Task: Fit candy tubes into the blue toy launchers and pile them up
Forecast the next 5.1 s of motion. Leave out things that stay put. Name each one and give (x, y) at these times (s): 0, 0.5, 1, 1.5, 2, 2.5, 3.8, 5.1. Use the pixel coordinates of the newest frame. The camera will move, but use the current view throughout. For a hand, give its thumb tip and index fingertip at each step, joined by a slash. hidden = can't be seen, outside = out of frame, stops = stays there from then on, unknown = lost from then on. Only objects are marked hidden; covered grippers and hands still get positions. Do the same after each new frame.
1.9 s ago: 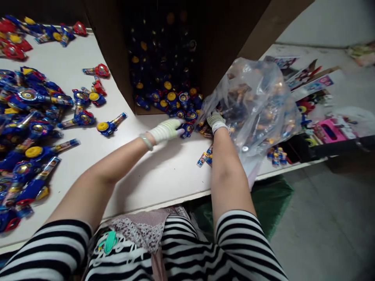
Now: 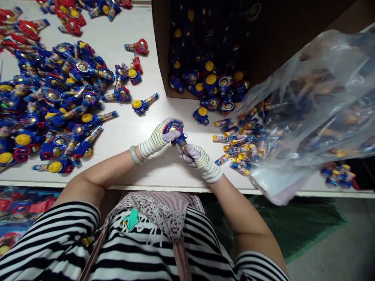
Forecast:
blue toy launcher: (175, 131) (173, 130) (166, 130) (41, 81) hidden hidden hidden hidden
candy tube: (185, 151) (181, 151) (178, 145) hidden hidden hidden hidden hidden
blue toy launcher: (202, 115) (202, 115) (202, 115) (202, 115) (203, 114) (185, 124) hidden hidden
candy tube: (180, 147) (180, 147) (180, 147) (180, 147) (191, 143) (203, 138) hidden hidden
candy tube: hidden hidden hidden hidden hidden hidden (219, 139) (189, 146)
left hand: (181, 129)/(180, 123) (181, 130)/(179, 123) (172, 128)/(169, 123) (64, 84)/(46, 75) (203, 118)/(202, 112) (192, 124)/(188, 113) (120, 77)/(114, 61) (182, 129)/(181, 125)
right hand: (182, 143)/(178, 151) (180, 144)/(177, 151) (171, 143)/(174, 149) (173, 113)/(175, 105) (207, 94)/(208, 91) (196, 139)/(195, 136) (223, 142)/(221, 136) (183, 145)/(182, 148)

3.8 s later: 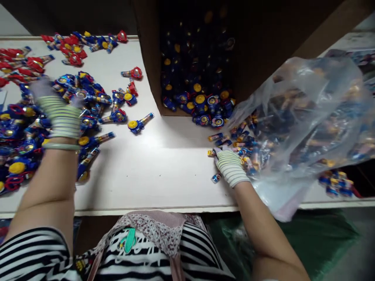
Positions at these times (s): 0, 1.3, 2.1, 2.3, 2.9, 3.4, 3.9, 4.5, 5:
candy tube: (213, 153) (183, 163) hidden hidden hidden hidden hidden hidden hidden
blue toy launcher: hidden hidden hidden hidden (189, 132) (171, 138) (171, 143) (160, 146) hidden
candy tube: hidden hidden (216, 138) (215, 138) (200, 149) (184, 152) (180, 161) (167, 168) hidden
left hand: (114, 103)/(109, 89) (175, 148)/(174, 143) unknown
right hand: (217, 156)/(215, 150) (178, 162)/(177, 165) (209, 147)/(209, 140) (218, 143)/(216, 135) (200, 152)/(201, 148) (181, 153)/(182, 150) (175, 157)/(174, 161) (164, 160)/(162, 167) (209, 147)/(215, 145)

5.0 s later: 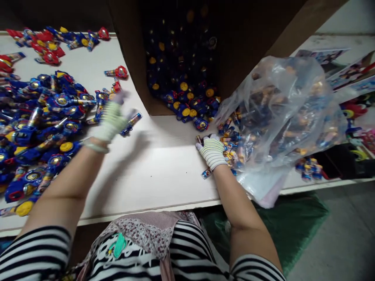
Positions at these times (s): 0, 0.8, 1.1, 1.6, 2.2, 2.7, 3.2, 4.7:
blue toy launcher: hidden (166, 139) (166, 148) (149, 148) hidden hidden hidden hidden
candy tube: (200, 141) (179, 153) (175, 164) (160, 168) hidden hidden hidden hidden
blue toy launcher: hidden (169, 137) (169, 137) (169, 137) (168, 135) (159, 144) (156, 149) (143, 152)
candy tube: hidden (207, 147) (207, 147) (207, 147) (198, 143) (174, 155) (171, 167) (157, 170)
right hand: (198, 144)/(204, 141) (176, 154)/(175, 150) (173, 155)/(168, 164) (159, 161)/(156, 167) (195, 145)/(197, 141) (174, 155)/(172, 149) (169, 155)/(166, 161) (156, 161)/(152, 165)

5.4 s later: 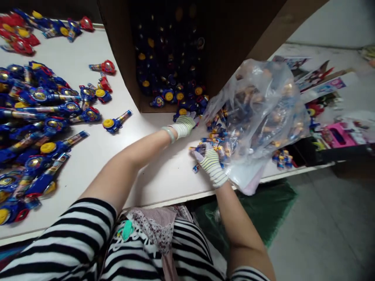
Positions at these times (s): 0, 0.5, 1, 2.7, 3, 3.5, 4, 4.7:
blue toy launcher: (192, 119) (161, 134) (155, 138) hidden hidden hidden hidden hidden
candy tube: (199, 149) (174, 148) (169, 150) hidden hidden hidden hidden hidden
blue toy launcher: hidden (181, 114) (181, 114) (181, 114) (183, 108) (156, 136) (151, 144) (152, 145)
candy tube: hidden hidden hidden (194, 161) (184, 161) (168, 149) (162, 160) (164, 160)
left hand: (188, 129)/(197, 119) (163, 134)/(161, 127) (161, 139)/(154, 125) (165, 118)/(166, 105) (186, 122)/(190, 112) (154, 129)/(155, 124) (143, 133)/(153, 130) (145, 132)/(153, 130)
right hand: (196, 150)/(195, 145) (173, 151)/(172, 145) (166, 152)/(168, 149) (191, 161)/(189, 158) (184, 163)/(184, 158) (164, 150)/(164, 145) (161, 152)/(155, 162) (159, 154)/(160, 160)

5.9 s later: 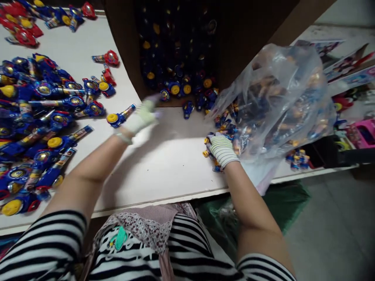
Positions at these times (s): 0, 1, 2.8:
blue toy launcher: (188, 109) (160, 134) hidden
candy tube: (209, 140) (174, 148) hidden
large cardboard box: (182, 47) (182, 47) outside
left hand: (167, 111)/(165, 96) (167, 134)/(163, 123) (153, 97)/(151, 94)
right hand: (209, 143)/(208, 139) (170, 147)/(171, 143) outside

